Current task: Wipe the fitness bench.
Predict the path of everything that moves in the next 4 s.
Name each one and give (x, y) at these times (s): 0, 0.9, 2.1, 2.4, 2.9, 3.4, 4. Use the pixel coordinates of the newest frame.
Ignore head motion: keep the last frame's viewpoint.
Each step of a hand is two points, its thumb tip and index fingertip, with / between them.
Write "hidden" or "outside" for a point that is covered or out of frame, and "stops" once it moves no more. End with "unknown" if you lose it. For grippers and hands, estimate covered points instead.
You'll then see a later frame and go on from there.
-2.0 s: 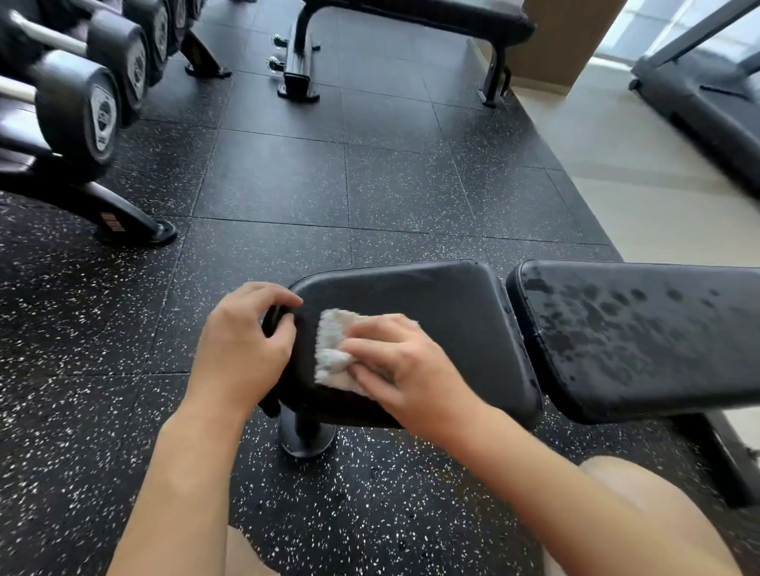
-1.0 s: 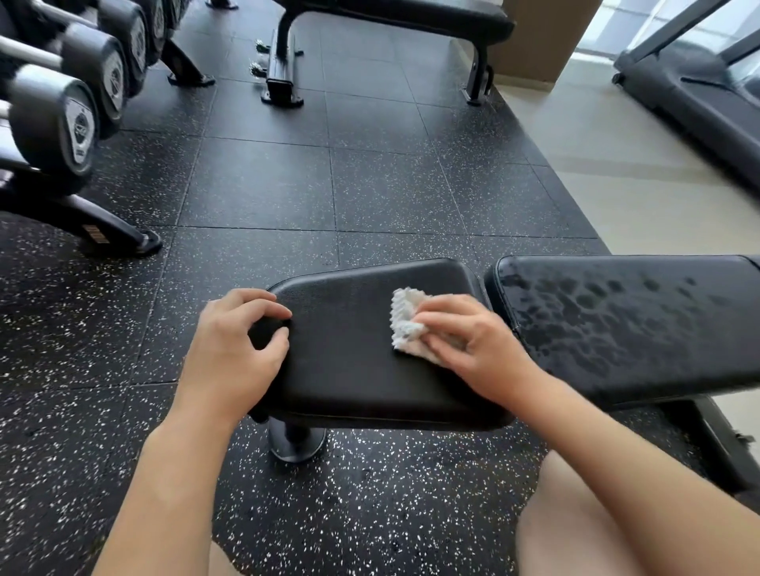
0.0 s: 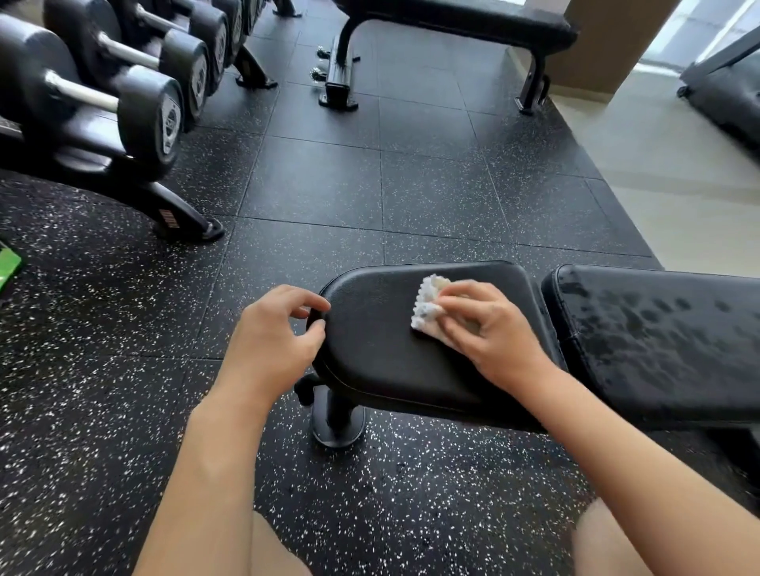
small white cleaning cloth: (436, 310) (484, 280) (563, 407) (538, 399) (383, 373) (306, 339) (474, 305)
left hand: (319, 325)/(329, 312) (423, 334)/(436, 318) (479, 373)/(496, 363) (459, 362)/(477, 355) (321, 321)/(337, 307) (286, 318)/(296, 302) (348, 330)/(357, 313)
right hand: (440, 317)/(429, 308) (490, 287)/(479, 274) (581, 428)/(566, 409) (546, 410)/(535, 404) (375, 393)/(373, 385) (306, 338)/(302, 334) (481, 315)/(475, 307)

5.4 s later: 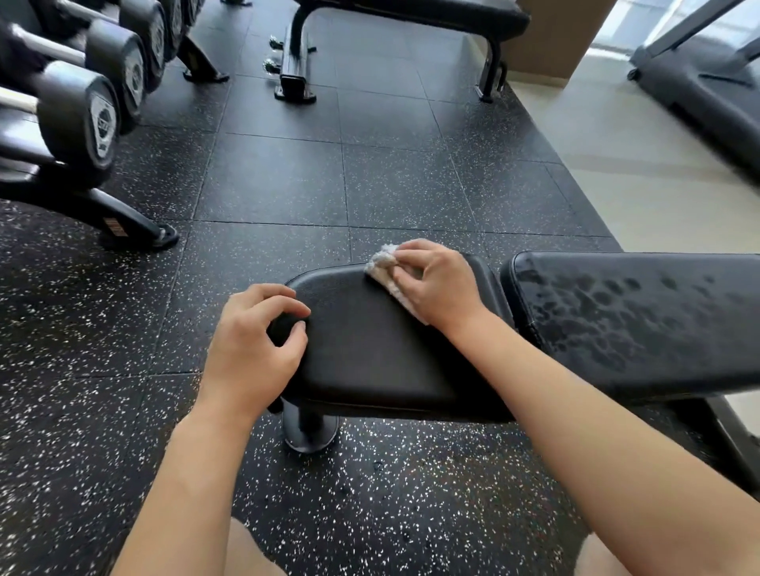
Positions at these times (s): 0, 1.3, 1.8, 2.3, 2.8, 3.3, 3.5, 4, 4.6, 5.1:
small white cleaning cloth: (389, 273) (461, 322) (490, 315) (591, 354) (528, 265) (593, 362) (575, 279) (623, 346) (588, 273) (644, 284)
left hand: (298, 330)/(309, 320) (440, 341)/(450, 333) (498, 396)/(500, 382) (560, 380)/(561, 356) (571, 365)/(574, 352) (552, 315)/(556, 304) (569, 332)/(568, 312) (583, 343)/(584, 323) (584, 343)/(581, 323) (575, 335)/(575, 319)
right hand: (392, 267)/(385, 260) (474, 334)/(465, 322) (503, 329)/(494, 325) (605, 364)/(592, 358) (540, 269)/(526, 268) (606, 371)/(592, 356) (584, 287)/(569, 275) (635, 359)/(624, 346) (597, 285)/(582, 286) (650, 297)/(641, 290)

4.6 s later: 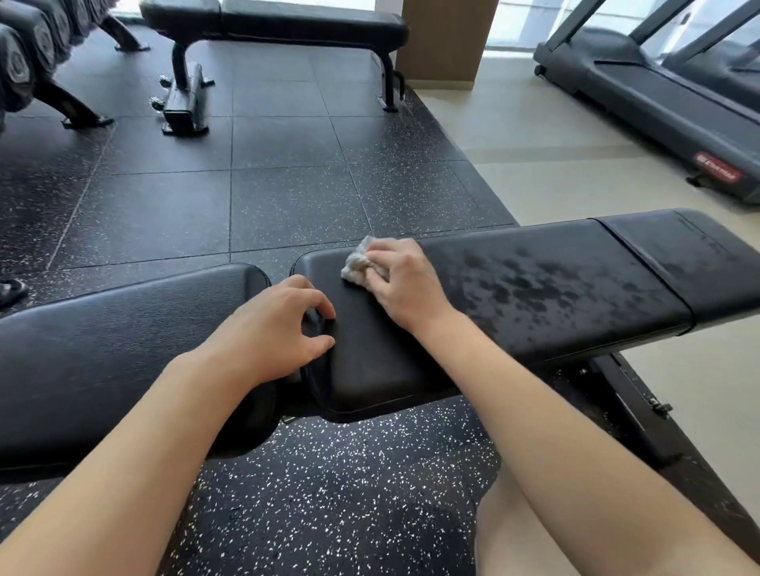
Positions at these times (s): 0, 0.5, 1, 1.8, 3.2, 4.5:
small white cleaning cloth: (361, 264) (433, 267) (388, 318) (393, 275) (417, 237) (473, 307)
left hand: (336, 343)/(336, 321) (334, 335)/(334, 317) (338, 334)/(335, 318) (340, 332)/(333, 316) (343, 330)/(335, 315) (330, 330)/(343, 308)
right hand: (368, 276)/(362, 278) (442, 280)/(433, 273) (397, 330)/(391, 315) (388, 284)/(384, 280) (420, 239)/(414, 246) (482, 324)/(463, 312)

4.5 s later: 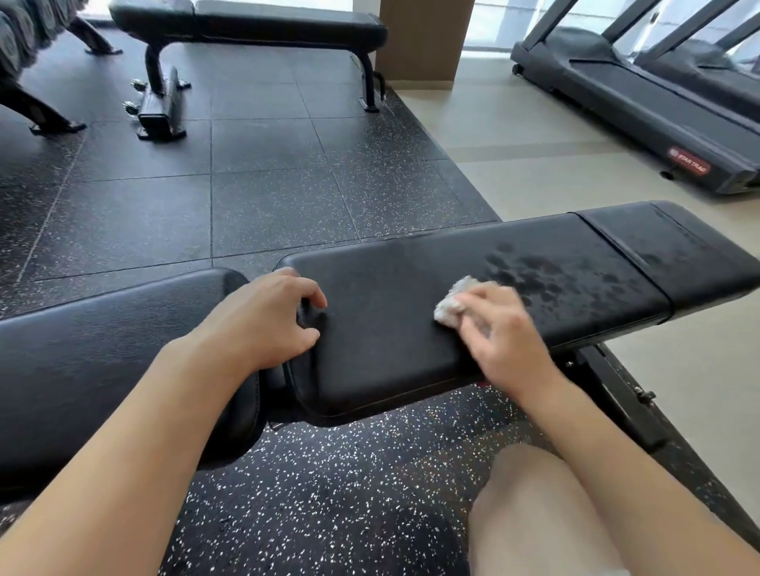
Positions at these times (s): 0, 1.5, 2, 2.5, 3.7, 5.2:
small white cleaning cloth: (457, 304) (465, 250) (468, 321) (420, 262) (426, 260) (554, 278)
left hand: (314, 332)/(326, 309) (407, 342)/(410, 326) (406, 334)/(391, 315) (405, 338)/(388, 314) (405, 338)/(391, 316) (494, 336)/(491, 321)
right hand: (467, 320)/(448, 309) (475, 256)/(462, 254) (481, 335)/(460, 326) (432, 271)/(414, 275) (438, 268)/(426, 259) (569, 290)/(553, 277)

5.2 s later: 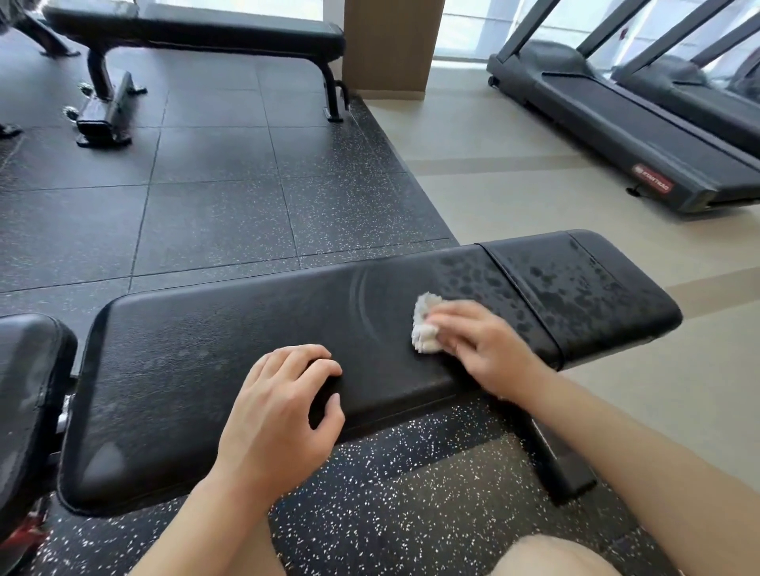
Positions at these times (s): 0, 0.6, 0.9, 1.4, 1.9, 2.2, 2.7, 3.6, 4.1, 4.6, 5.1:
small white cleaning cloth: (429, 324) (361, 347) (422, 269) (324, 306) (389, 319) (468, 334) (462, 361) (430, 300) (461, 263) (455, 308) (360, 288)
left hand: (331, 400)/(334, 380) (326, 397)/(331, 379) (329, 397)/(331, 379) (326, 398)/(330, 380) (327, 397)/(331, 379) (326, 399)/(332, 382) (421, 374)/(434, 362) (407, 372)/(420, 359) (407, 369)/(419, 360) (405, 370)/(419, 361) (387, 393)/(406, 386)
right hand: (443, 339)/(428, 323) (379, 363)/(364, 348) (432, 277)/(420, 270) (338, 322)/(324, 312) (402, 336)/(384, 320) (481, 351)/(469, 332) (477, 381)/(462, 360) (442, 316)/(427, 300) (475, 271)/(461, 258) (469, 324)/(455, 309) (376, 305)/(358, 288)

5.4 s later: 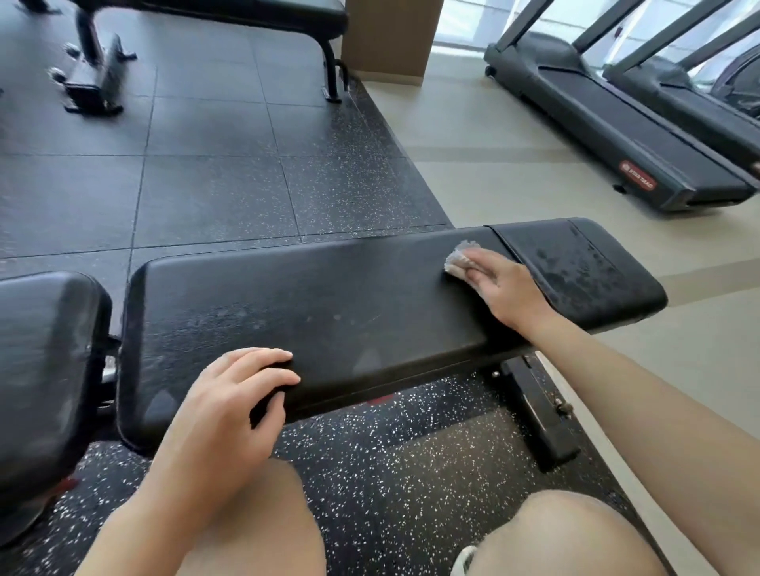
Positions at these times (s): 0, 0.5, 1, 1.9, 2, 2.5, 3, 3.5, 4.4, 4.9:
small white cleaning cloth: (462, 260) (250, 340) (400, 317) (267, 286) (173, 321) (261, 332) (296, 310) (449, 264) (550, 263) (507, 227)
left hand: (277, 395)/(296, 386) (195, 407)/(204, 393) (180, 407)/(188, 398) (135, 419)/(143, 406) (109, 423)/(122, 408) (83, 430)/(99, 418) (109, 423)/(127, 411) (380, 361)/(399, 355) (547, 311)/(546, 302) (541, 321)/(545, 306)
right hand: (469, 277)/(455, 259) (266, 360)/(240, 343) (409, 339)/(395, 317) (268, 304)/(256, 301) (177, 341)/(163, 336) (276, 351)/(253, 335) (307, 329)/(295, 309) (458, 279)/(446, 263) (562, 277)/(547, 267) (520, 235)/(505, 231)

